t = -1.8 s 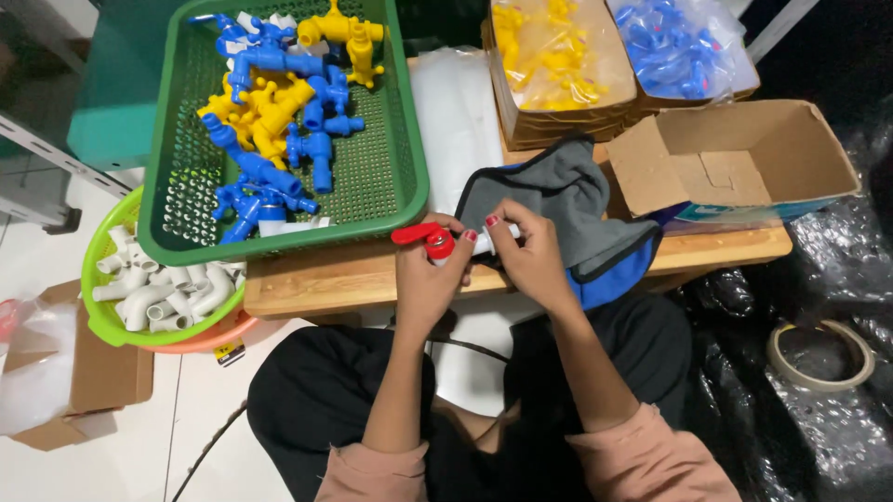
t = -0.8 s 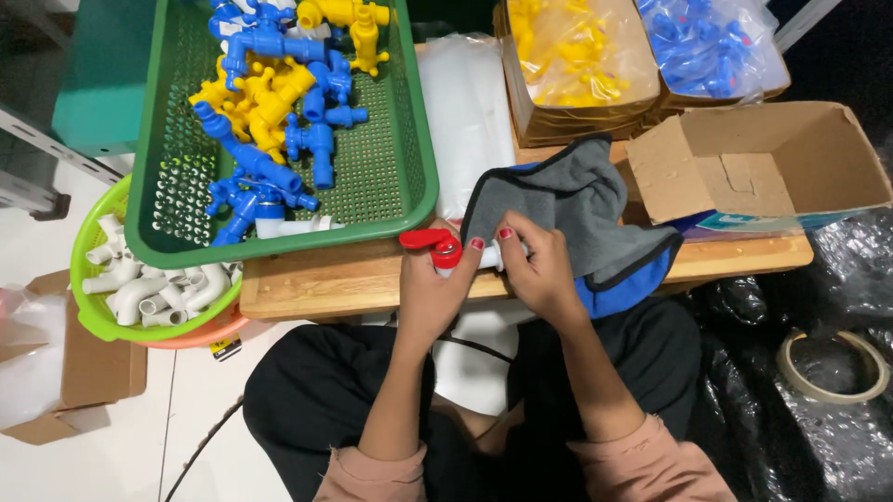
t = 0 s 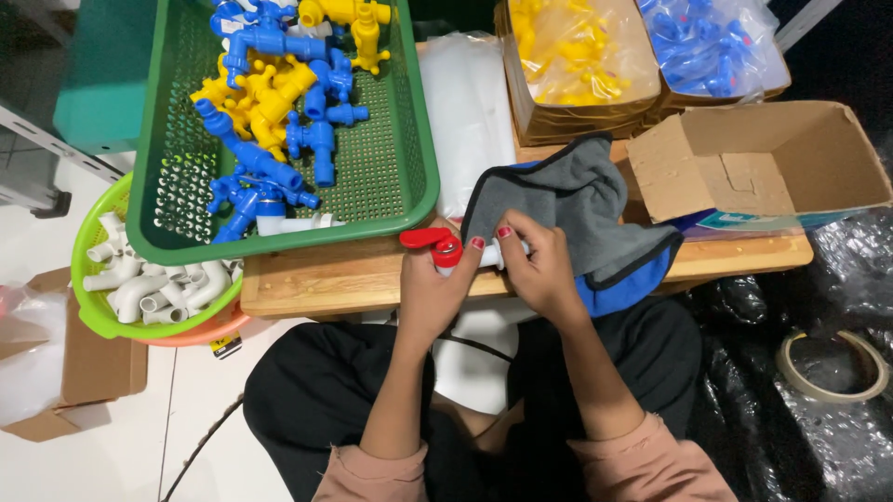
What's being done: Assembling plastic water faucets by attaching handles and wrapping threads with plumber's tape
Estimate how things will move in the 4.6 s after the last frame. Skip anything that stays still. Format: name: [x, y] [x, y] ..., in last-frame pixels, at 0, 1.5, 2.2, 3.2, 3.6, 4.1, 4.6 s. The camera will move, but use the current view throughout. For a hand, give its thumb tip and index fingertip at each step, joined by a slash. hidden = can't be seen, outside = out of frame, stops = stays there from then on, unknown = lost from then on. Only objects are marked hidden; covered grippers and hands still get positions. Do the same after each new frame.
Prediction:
white plastic nut: [519, 250] [496, 244] [498, 240] [499, 241] stops
left hand: [479, 238]/[459, 255] [472, 234]/[461, 256] [457, 236]/[448, 261] [472, 232]/[453, 256] [467, 238]/[449, 260] [460, 239]/[446, 264] [467, 237]/[451, 262]
right hand: [504, 225]/[500, 247] [502, 230]/[490, 233] [490, 251]/[489, 200] [498, 243]/[480, 229] [498, 249]/[487, 214] [506, 251]/[488, 228] [505, 241]/[491, 237]

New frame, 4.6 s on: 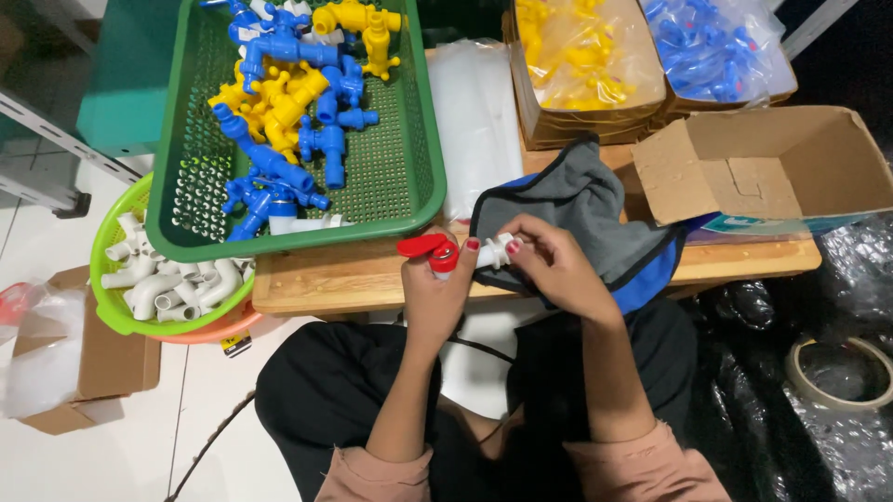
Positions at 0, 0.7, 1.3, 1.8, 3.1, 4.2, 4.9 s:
white faucet with red handle: [459, 257] [457, 254] [458, 255] [458, 255] [460, 254] [324, 306] [488, 274]
white plastic nut: [507, 248] [507, 244] [508, 245] [507, 244] [513, 240] [400, 263] [399, 267]
clear ring washer: hidden hidden hidden hidden hidden [359, 280] [526, 268]
left hand: [473, 238]/[457, 262] [468, 237]/[454, 262] [470, 239]/[456, 261] [468, 240]/[456, 260] [470, 239]/[457, 258] [316, 289]/[326, 300] [497, 259]/[482, 269]
right hand: [510, 243]/[497, 239] [513, 230]/[498, 249] [510, 267]/[505, 193] [515, 242]/[495, 221] [510, 253]/[498, 223] [402, 284]/[403, 244] [516, 293]/[510, 247]

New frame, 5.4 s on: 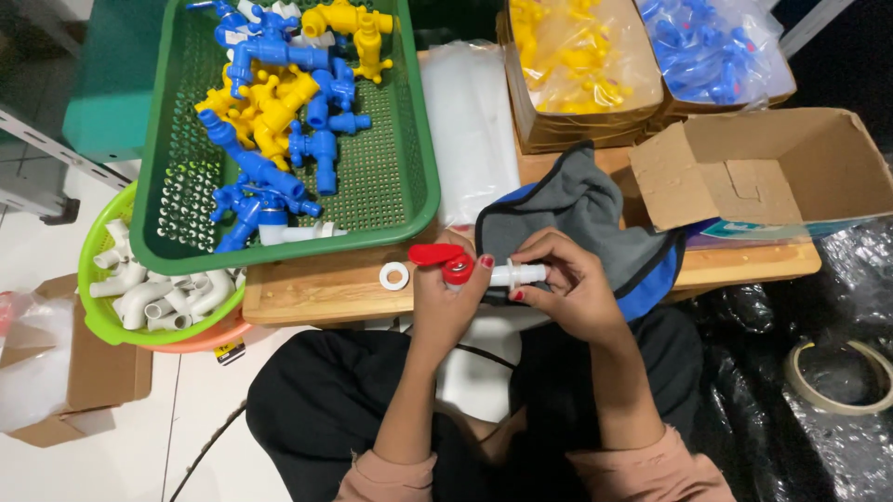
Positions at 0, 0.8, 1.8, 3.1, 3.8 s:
clear ring washer: [512, 275] [530, 289] [527, 281] [525, 275] [525, 269]
right hand: [511, 290]/[515, 258] [522, 304]/[531, 285] [520, 297]/[530, 286] [520, 285]/[523, 265] [551, 244]/[524, 246]

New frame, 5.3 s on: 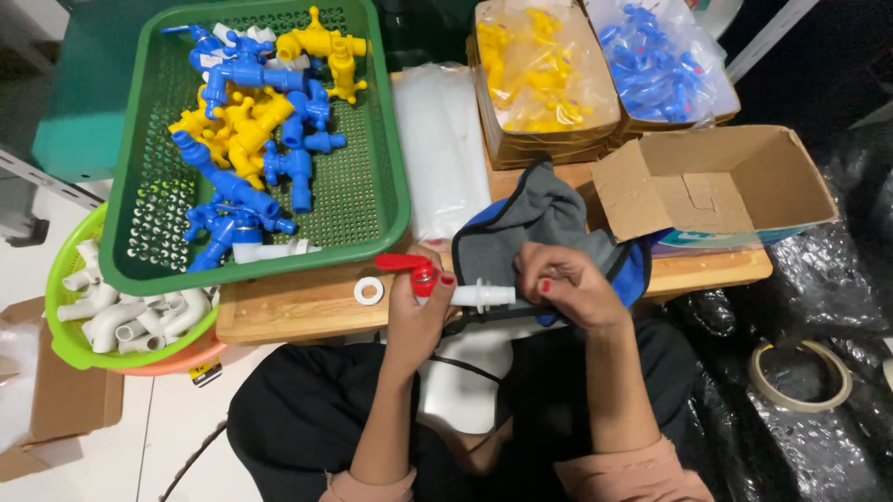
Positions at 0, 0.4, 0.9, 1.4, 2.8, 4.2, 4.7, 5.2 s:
white faucet with red handle: [445, 289] [459, 286] [458, 283] [466, 290] [459, 294] [457, 292] [452, 284] [449, 311]
clear ring washer: [486, 296] [494, 288] [495, 278] [504, 299] [496, 305] [498, 304] [512, 287] [555, 256]
left hand: [451, 268]/[447, 277] [465, 273]/[449, 285] [467, 265]/[447, 275] [474, 276]/[453, 280] [471, 268]/[453, 275] [467, 273]/[452, 280] [452, 264]/[444, 275] [460, 289]/[445, 296]
right hand: [534, 283]/[527, 292] [480, 298]/[491, 291] [489, 290]/[488, 279] [493, 305]/[505, 302] [487, 311]/[499, 307] [490, 312]/[496, 305] [501, 298]/[501, 281] [579, 247]/[540, 246]

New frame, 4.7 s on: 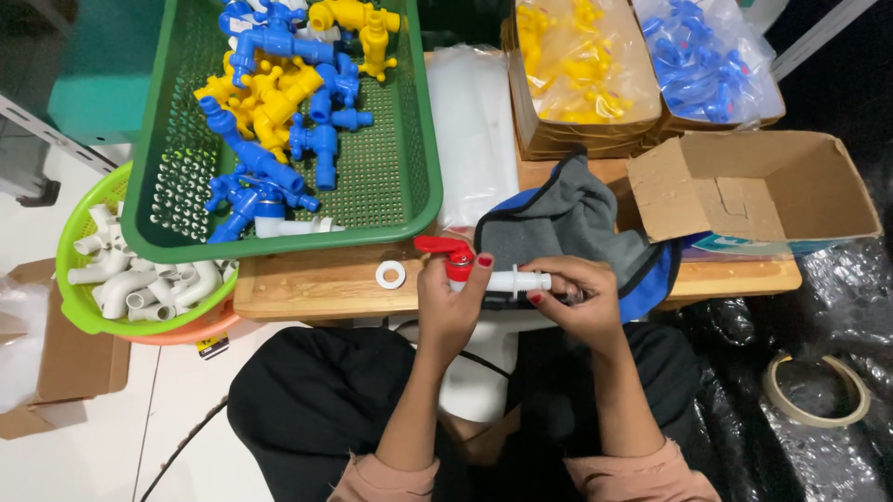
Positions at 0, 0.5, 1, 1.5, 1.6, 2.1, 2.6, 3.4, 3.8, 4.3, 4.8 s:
white faucet with red handle: [479, 275] [475, 301] [343, 418] [326, 436] [328, 434] [342, 429] [351, 426] [346, 428] [342, 430] [334, 436] [318, 442]
white plastic nut: [389, 275] [389, 275] [389, 275] [389, 275] [389, 275] [389, 275] [389, 275] [389, 275] [387, 278] [370, 280] [332, 274]
clear ring washer: [540, 282] [590, 254] [494, 268] [410, 281] [409, 282] [407, 285] [407, 287] [384, 282] [381, 282] [365, 282] [330, 275]
left hand: [483, 254]/[471, 265] [488, 280]/[471, 286] [333, 424]/[343, 395] [317, 428]/[328, 414] [322, 426]/[332, 415] [339, 421]/[346, 412] [349, 414]/[354, 411] [342, 417]/[348, 411] [338, 418]/[344, 413] [330, 425]/[338, 420] [314, 432]/[324, 424]
right hand: [527, 293]/[527, 275] [616, 246]/[572, 243] [438, 312]/[438, 305] [411, 293]/[413, 275] [409, 294]/[415, 270] [432, 288]/[414, 254] [414, 304]/[397, 265] [387, 295]/[384, 293] [382, 302]/[381, 286] [365, 297]/[361, 277] [329, 294]/[335, 283]

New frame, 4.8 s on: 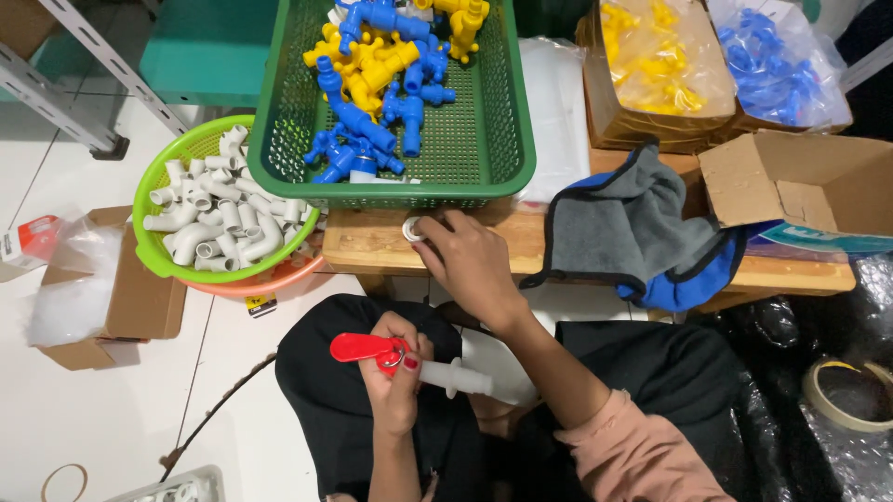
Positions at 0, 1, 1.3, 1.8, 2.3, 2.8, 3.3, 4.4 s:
white faucet with red handle: [413, 365] [427, 364] [464, 340] [554, 233] [542, 230] [552, 234] [566, 243] [549, 238]
gray and blue cloth: [643, 230] [643, 230] [643, 230] [670, 216] [680, 211] [672, 210] [678, 215] [682, 223]
left hand: [416, 352]/[413, 354] [431, 351]/[427, 351] [467, 340]/[460, 328] [559, 237]/[554, 229] [549, 241]/[549, 243] [564, 246]/[551, 247] [576, 257]/[564, 240] [554, 245]/[548, 250]
right hand: [416, 242]/[421, 234] [427, 249]/[425, 221] [530, 255]/[540, 222] [643, 193]/[632, 189] [593, 233]/[583, 209] [608, 225]/[592, 213] [610, 222]/[604, 244] [591, 251]/[597, 239]

